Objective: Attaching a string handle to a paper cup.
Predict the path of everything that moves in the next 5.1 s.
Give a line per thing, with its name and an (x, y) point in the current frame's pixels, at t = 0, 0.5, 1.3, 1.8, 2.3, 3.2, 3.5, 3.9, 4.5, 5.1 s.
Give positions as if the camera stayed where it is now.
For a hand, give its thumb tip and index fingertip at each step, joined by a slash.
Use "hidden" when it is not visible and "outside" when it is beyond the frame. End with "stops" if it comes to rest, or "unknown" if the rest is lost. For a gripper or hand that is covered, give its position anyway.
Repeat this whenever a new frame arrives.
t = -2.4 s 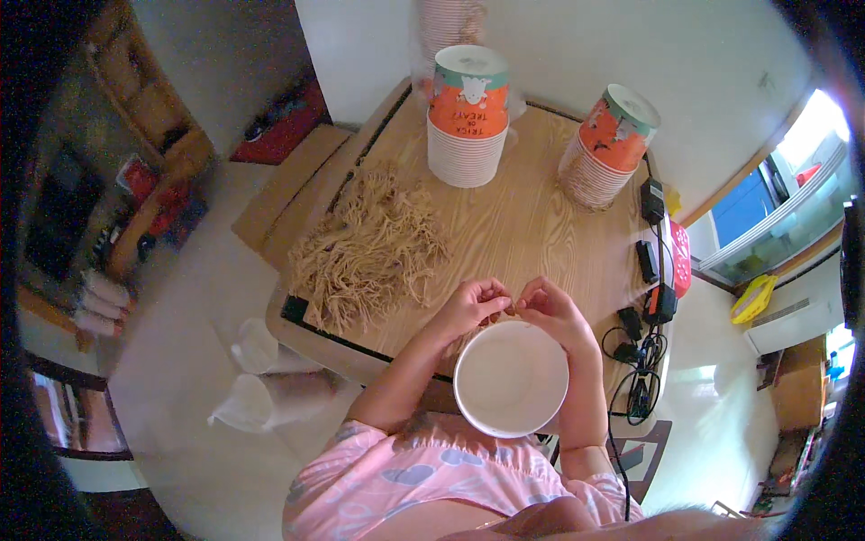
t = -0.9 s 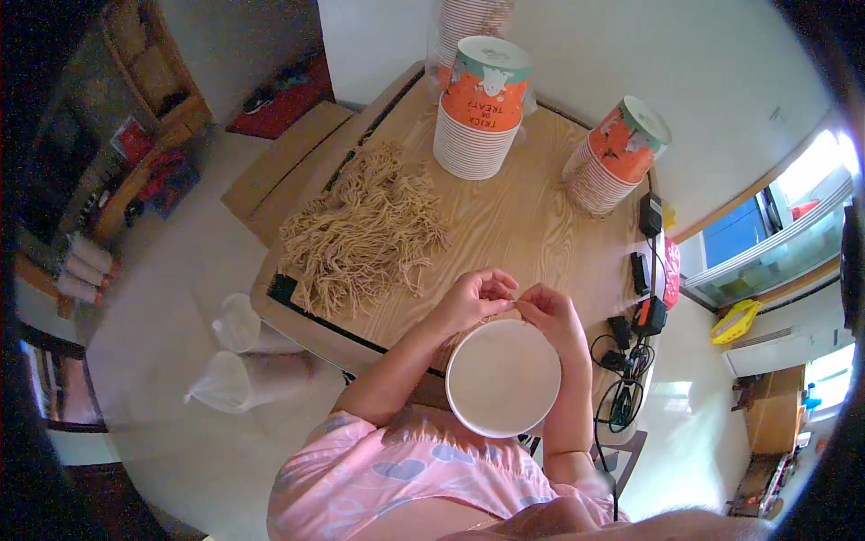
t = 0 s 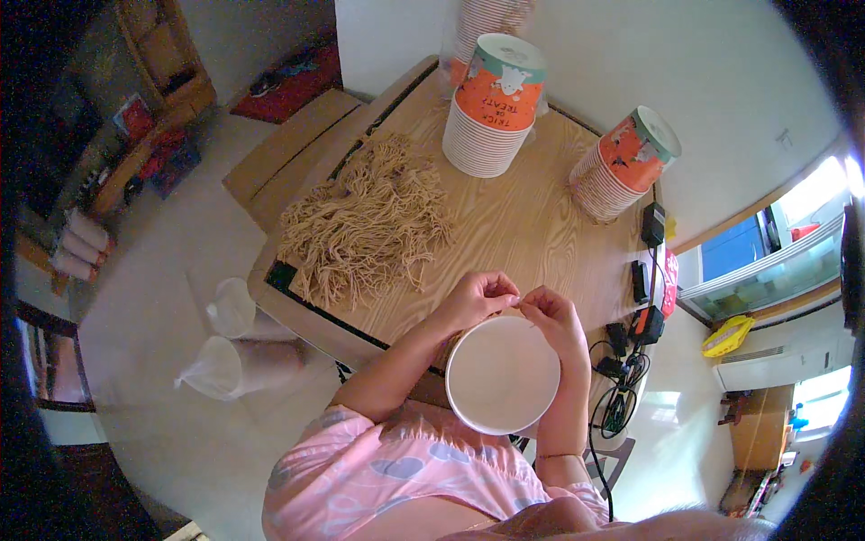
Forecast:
orange Halloween paper cup with white inside: (501, 373) (502, 373) (502, 375) (500, 375) (487, 389) (492, 395) stops
single tan twine string: (518, 304) (519, 305) (523, 306) (524, 309) (526, 333) (518, 370) (518, 372) (518, 369) stops
left hand: (515, 298)/(515, 297) (515, 297)/(516, 299) (518, 288)/(518, 289) (517, 303)/(516, 296) (506, 299)/(506, 293) (514, 363)/(517, 356) (516, 362)/(516, 357) (513, 363)/(514, 358) (513, 360)/(513, 355) (512, 351)/(508, 347)
right hand: (522, 305)/(524, 306) (522, 307)/(526, 308) (532, 293)/(521, 304) (531, 303)/(527, 309) (529, 333)/(527, 338) (529, 373)/(530, 369) (527, 398)/(534, 378) (517, 394)/(524, 379) stops

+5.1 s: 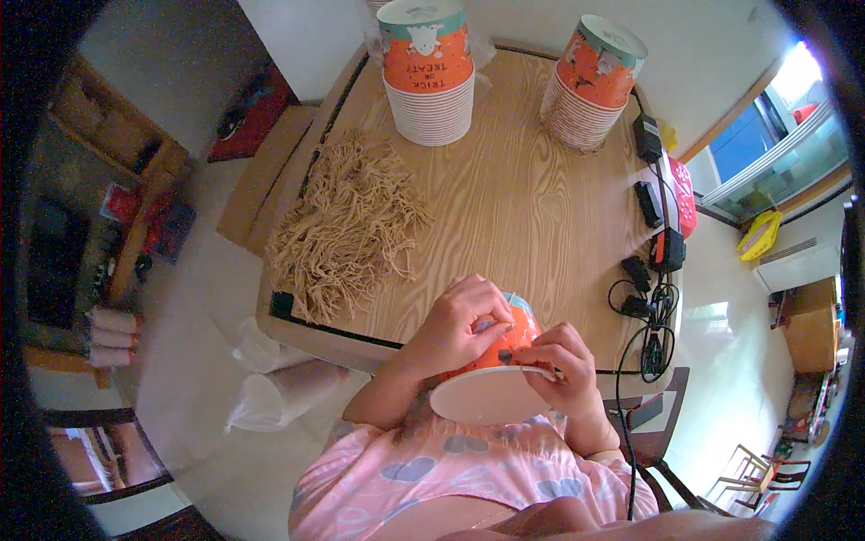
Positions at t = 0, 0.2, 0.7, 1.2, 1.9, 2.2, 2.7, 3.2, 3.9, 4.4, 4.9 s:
orange Halloween paper cup with white inside: (495, 375) (494, 374) (493, 373) (515, 279) (519, 314) (523, 334) (511, 313) (508, 315) (510, 317) (518, 343) (528, 355)
single tan twine string: (515, 338) (514, 339) (517, 335) (515, 286) (491, 265) (541, 291) (543, 336) (535, 330) (564, 324) (526, 373) (520, 362)
left hand: (506, 324)/(500, 321) (506, 325)/(499, 322) (509, 320)/(502, 317) (508, 302)/(503, 298) (481, 279)/(478, 277) (527, 284)/(528, 282) (535, 363)/(545, 355) (518, 364)/(526, 352) (497, 382)/(504, 371) (505, 295)/(510, 283) (506, 341)/(520, 323)
right hand: (521, 371)/(523, 355) (522, 370)/(529, 355) (525, 368)/(524, 353) (554, 284)/(569, 274) (573, 335)/(580, 333) (556, 322)/(558, 310) (550, 318)/(530, 326) (537, 316)/(546, 298) (622, 281)/(628, 251) (545, 339)/(540, 336) (521, 347)/(517, 349)

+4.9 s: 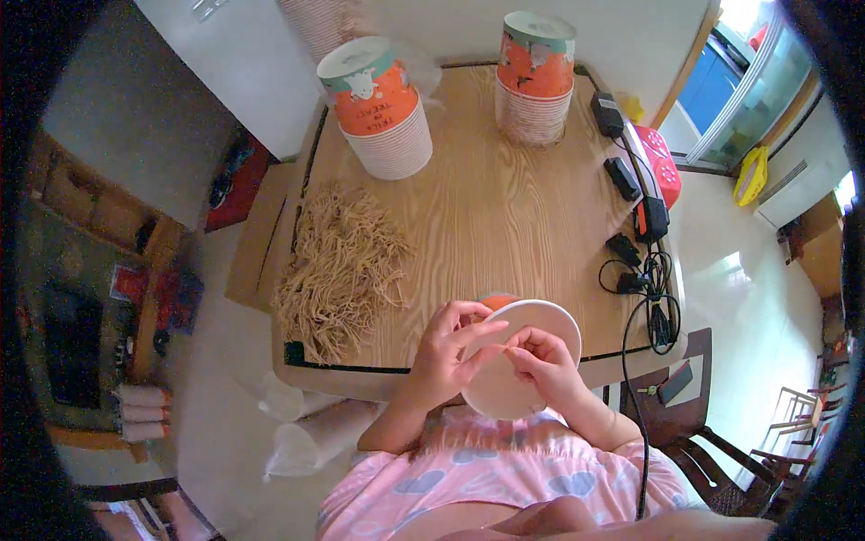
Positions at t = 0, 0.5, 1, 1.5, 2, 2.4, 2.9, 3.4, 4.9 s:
orange Halloween paper cup with white inside: (518, 354) (527, 359) (525, 358) (527, 360) (526, 357) (527, 357) (530, 355) (523, 365) (529, 368)
left hand: (495, 345)/(503, 326) (506, 354)/(500, 345) (503, 350)/(493, 348) (505, 352)/(492, 348) (502, 355)/(495, 349) (500, 357)/(493, 350) (518, 316)/(522, 299) (505, 333)/(505, 327) (510, 339)/(513, 323)
right hand: (512, 348)/(510, 351) (508, 354)/(506, 352) (504, 361)/(504, 354) (509, 356)/(505, 355) (515, 349)/(509, 354) (510, 354)/(505, 356) (527, 338)/(524, 337) (526, 335)/(519, 327) (525, 337)/(512, 327)

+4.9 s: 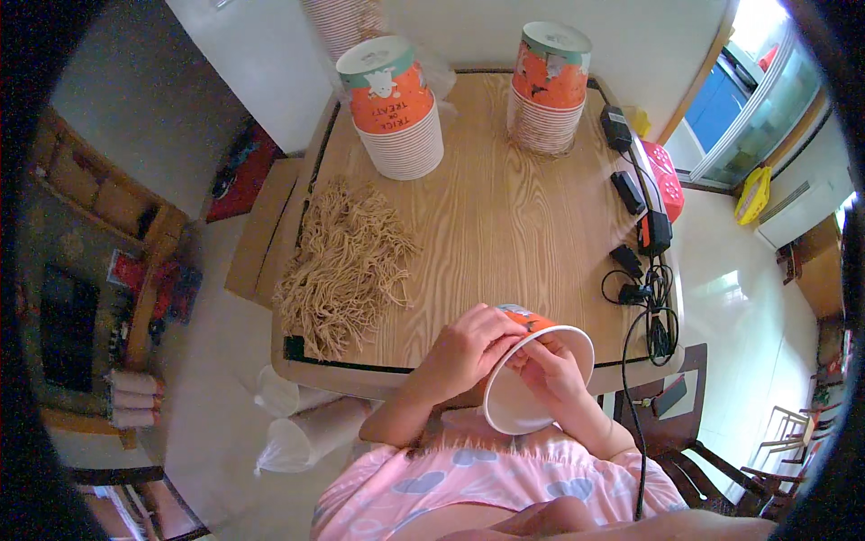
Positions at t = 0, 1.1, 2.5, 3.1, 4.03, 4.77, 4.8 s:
orange Halloween paper cup with white inside: (532, 372) (513, 334) (513, 339) (513, 338) (507, 333) stops
single tan twine string: (518, 362) (501, 266) (494, 287) (498, 301) (490, 304) stops
left hand: (516, 342)/(519, 326) (493, 249)/(493, 253) (485, 266)/(477, 261) (486, 249)/(482, 243) (483, 262)/(484, 251) (479, 256)/(475, 253) (479, 256)/(474, 253)
right hand: (528, 341)/(516, 331) (502, 252)/(499, 261) (498, 256)/(501, 255) (500, 254)/(505, 250) (496, 260)/(497, 258) (518, 259)/(500, 258) (519, 258)/(500, 257)

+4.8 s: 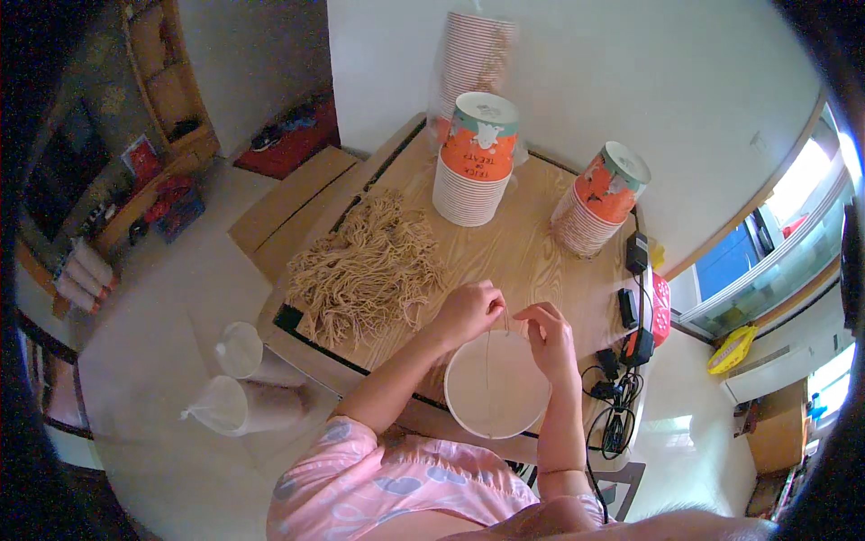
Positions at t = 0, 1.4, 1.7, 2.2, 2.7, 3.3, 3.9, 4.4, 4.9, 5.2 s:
right hand: (534, 324)/(521, 317) (531, 328)/(514, 320) (532, 325)/(518, 318) (521, 328)/(510, 324) (515, 322)/(510, 319) (524, 323)/(512, 315) (526, 315)/(517, 309) (511, 314)/(508, 317) stops

